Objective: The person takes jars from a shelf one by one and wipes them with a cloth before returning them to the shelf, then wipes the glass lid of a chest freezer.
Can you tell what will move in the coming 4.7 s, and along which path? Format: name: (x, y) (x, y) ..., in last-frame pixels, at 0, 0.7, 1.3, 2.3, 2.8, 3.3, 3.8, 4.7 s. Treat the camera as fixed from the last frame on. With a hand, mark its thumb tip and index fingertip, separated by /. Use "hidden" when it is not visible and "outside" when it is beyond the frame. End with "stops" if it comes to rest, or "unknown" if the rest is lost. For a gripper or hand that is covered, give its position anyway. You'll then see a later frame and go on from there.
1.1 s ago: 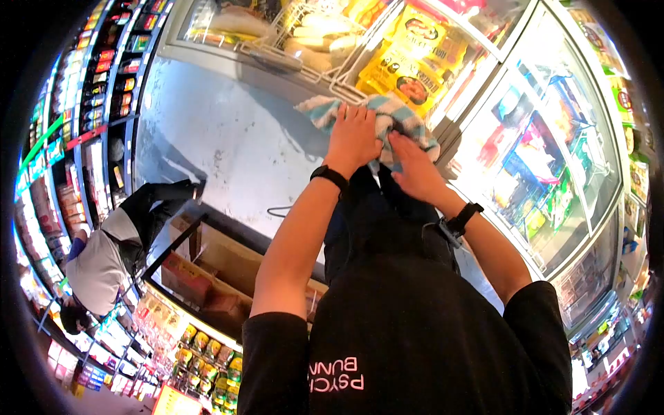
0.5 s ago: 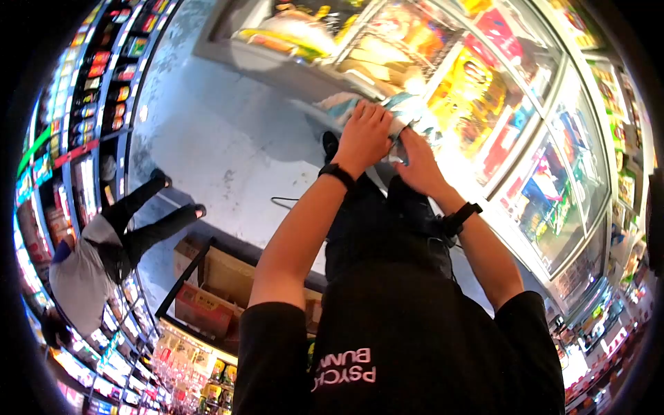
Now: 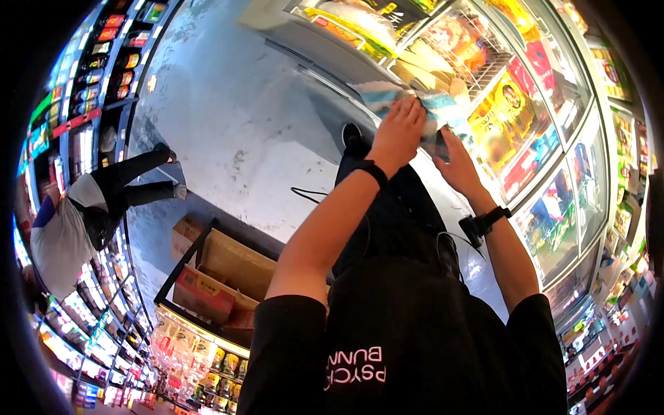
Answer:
blue and white striped cloth: (425, 112) (395, 80) (312, 4) (339, 19) outside outside (306, 8) outside
left hand: (415, 131)/(422, 105) (378, 101)/(384, 69) (294, 19)/outside (308, 38)/(325, 15) outside (311, 4)/outside (280, 31)/(285, 9) (297, 4)/outside
right hand: (435, 155)/(442, 125) (405, 128)/(407, 93) (304, 47)/(314, 16) (351, 48)/(364, 27) outside (332, 6)/outside (305, 40)/(315, 21) (320, 17)/(336, 4)

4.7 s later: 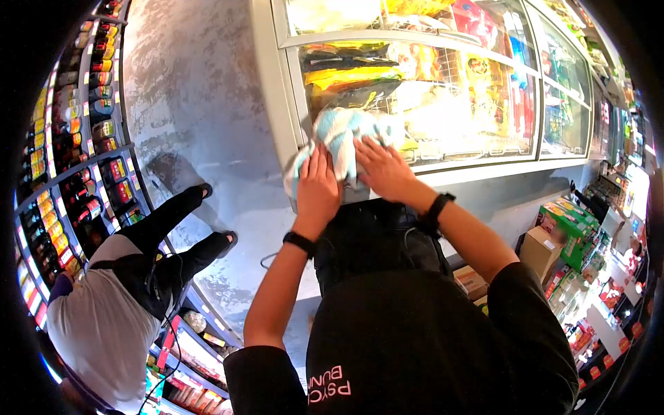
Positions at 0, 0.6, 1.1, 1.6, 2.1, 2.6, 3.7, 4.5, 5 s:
blue and white striped cloth: (342, 140) (350, 145) (336, 88) (353, 90) (387, 132) (420, 117) (434, 93) (415, 121) (386, 101)
left hand: (334, 175)/(326, 149) (345, 177)/(333, 147) (340, 117)/(327, 90) (349, 114)/(338, 84) (376, 155)/(368, 121) (421, 150)/(414, 120) (444, 124)/(431, 98) (415, 159)/(405, 131) (384, 137)/(371, 112)
right hand: (361, 172)/(356, 148) (375, 174)/(366, 143) (356, 112)/(351, 85) (376, 103)/(372, 74) (429, 143)/(421, 116) (440, 147)/(436, 119) (447, 106)/(442, 86) (434, 144)/(427, 119) (402, 135)/(396, 110)

